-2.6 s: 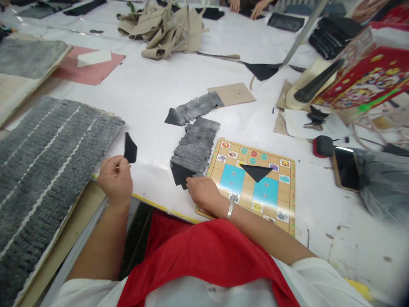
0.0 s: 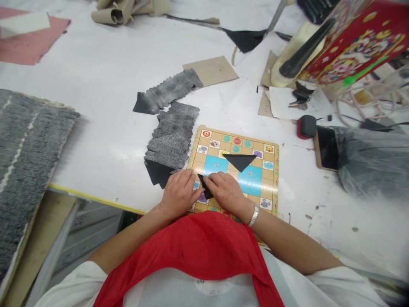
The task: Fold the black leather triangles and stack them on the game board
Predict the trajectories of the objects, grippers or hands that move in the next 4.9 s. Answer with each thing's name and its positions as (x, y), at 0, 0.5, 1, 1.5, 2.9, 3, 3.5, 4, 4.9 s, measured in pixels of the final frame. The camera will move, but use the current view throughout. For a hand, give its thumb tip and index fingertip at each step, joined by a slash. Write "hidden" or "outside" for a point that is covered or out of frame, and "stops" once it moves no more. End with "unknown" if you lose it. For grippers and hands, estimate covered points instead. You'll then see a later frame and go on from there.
black leather triangle: (206, 187) (210, 187) (212, 189) (215, 189) (211, 187) (210, 187) (210, 189) (230, 169) (243, 159)
left hand: (204, 189)/(199, 176) (208, 193)/(207, 176) (217, 205)/(210, 179) (221, 207)/(216, 182) (222, 213)/(224, 188) (221, 211)/(225, 188) (212, 208)/(206, 177) (195, 204)/(197, 188) (158, 176)/(157, 175)
right hand: (206, 186)/(204, 180) (223, 191)/(215, 183) (230, 197)/(221, 188) (233, 200)/(226, 191) (236, 202)/(227, 189) (233, 203)/(225, 191) (239, 202)/(231, 192) (249, 170)/(248, 173) (170, 184)/(170, 182)

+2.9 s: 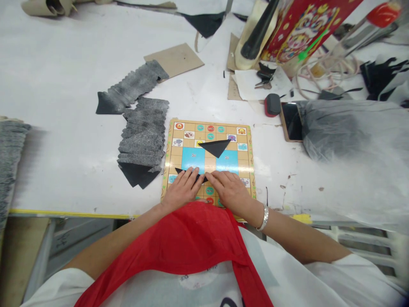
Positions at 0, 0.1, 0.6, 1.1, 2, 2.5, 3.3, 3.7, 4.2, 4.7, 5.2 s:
black leather triangle: (194, 177) (193, 177) (193, 180) (208, 157) (219, 145) stops
black leather triangle: hidden hidden hidden hidden (137, 171) (38, 156) (187, 177) (190, 171) (196, 166) (196, 173) (196, 172)
black leather triangle: hidden hidden hidden hidden hidden hidden hidden (192, 178) (160, 156) (174, 152) (174, 152)
left hand: (205, 199)/(203, 176) (204, 197)/(204, 176) (194, 196)/(184, 168) (176, 196)/(175, 180) (135, 176)/(134, 176) (43, 168)/(51, 166) (180, 187)/(180, 179) (189, 187)/(187, 183) (137, 166)/(142, 164) (186, 179)/(189, 171) (192, 182)/(192, 172)
right hand: (215, 186)/(206, 176) (213, 188)/(204, 178) (218, 186)/(209, 177) (222, 154)/(222, 156) (148, 182)/(148, 181) (147, 183)/(148, 183) (184, 170)/(187, 171) (189, 163)/(194, 171) (198, 158)/(202, 165) (197, 164)/(205, 171) (195, 164)/(203, 169)

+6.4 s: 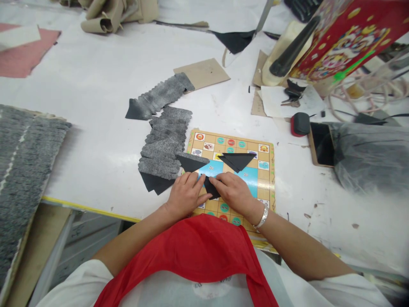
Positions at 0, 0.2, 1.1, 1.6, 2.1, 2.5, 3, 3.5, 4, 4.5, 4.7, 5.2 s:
black leather triangle: (210, 187) (210, 186) (214, 189) (218, 190) (216, 189) (215, 189) (216, 190) (215, 190) (239, 154) stops
black leather triangle: (191, 163) (191, 163) (191, 163) (191, 163) (191, 163) (191, 163) (191, 163) (191, 163) (210, 182) (204, 186) stops
left hand: (211, 195)/(204, 176) (211, 193)/(199, 169) (216, 201)/(215, 181) (222, 211)/(222, 186) (223, 216)/(227, 191) (224, 217)/(228, 191) (220, 216)/(223, 188) (215, 213)/(212, 182) (215, 206)/(212, 188) (202, 200)/(200, 186) (202, 200)/(199, 186) (200, 196)/(198, 185)
right hand: (215, 186)/(209, 180) (214, 186)/(209, 180) (233, 199)/(225, 191) (236, 204)/(229, 195) (244, 200)/(234, 194) (238, 207)/(230, 196) (238, 206)/(229, 194) (228, 193)/(229, 192) (243, 166)/(239, 163) (204, 183)/(208, 178) (203, 183)/(208, 181) (207, 188)/(203, 183)

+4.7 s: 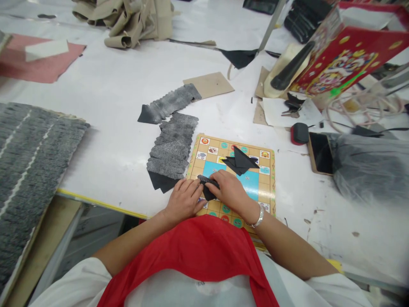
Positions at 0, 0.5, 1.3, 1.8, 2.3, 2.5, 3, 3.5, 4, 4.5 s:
left hand: (205, 200)/(203, 186) (204, 196)/(202, 186) (202, 191)/(202, 178) (206, 194)/(209, 180) (209, 196)/(210, 184) (210, 199)/(209, 185) (212, 211)/(214, 188) (217, 211)/(220, 193) (216, 216)/(222, 197) (215, 218)/(222, 197)
right hand: (207, 184)/(211, 182) (211, 189)/(207, 184) (211, 190)/(207, 185) (210, 189)/(206, 184) (223, 198)/(216, 192) (224, 200)/(217, 194) (227, 206)/(221, 198) (227, 208)/(223, 200) (235, 209)/(229, 199) (232, 213)/(224, 202)

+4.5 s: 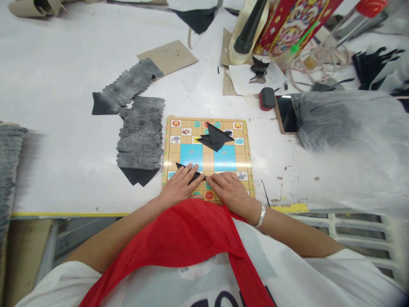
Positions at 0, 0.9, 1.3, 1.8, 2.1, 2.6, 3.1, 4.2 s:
left hand: (200, 196)/(203, 175) (193, 191)/(204, 178) (204, 192)/(207, 179) (201, 191)/(202, 186) (200, 192)/(204, 183) (203, 194)/(204, 185) (203, 195)/(205, 183) (204, 197)/(206, 182)
right hand: (214, 188)/(205, 179) (223, 185)/(213, 178) (214, 185)/(212, 185) (206, 183)/(207, 184) (218, 164)/(219, 164) (207, 182)/(209, 183) (213, 164)/(214, 167) (211, 184)/(207, 179)

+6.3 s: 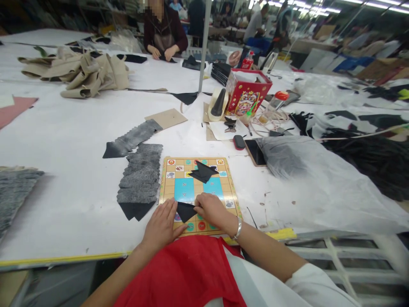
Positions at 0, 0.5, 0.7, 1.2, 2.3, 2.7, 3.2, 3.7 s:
black leather triangle: (185, 211) (201, 168) stops
black leather triangle: (139, 210) (139, 210) (139, 210) (128, 207) (182, 203) (180, 206) (180, 206) (179, 209)
left hand: (185, 223)/(178, 201) (143, 226)/(144, 217) (129, 221)/(130, 216) (127, 226)/(129, 224) (165, 216)/(168, 209) (172, 217)/(175, 208) (172, 217)/(174, 209) (173, 215)/(171, 204)
right hand: (196, 210)/(198, 209) (204, 168)/(205, 168) (157, 204)/(159, 204) (135, 211)/(138, 210) (192, 204)/(189, 204) (177, 201)/(180, 197) (179, 199)/(178, 201) (182, 206)/(176, 203)

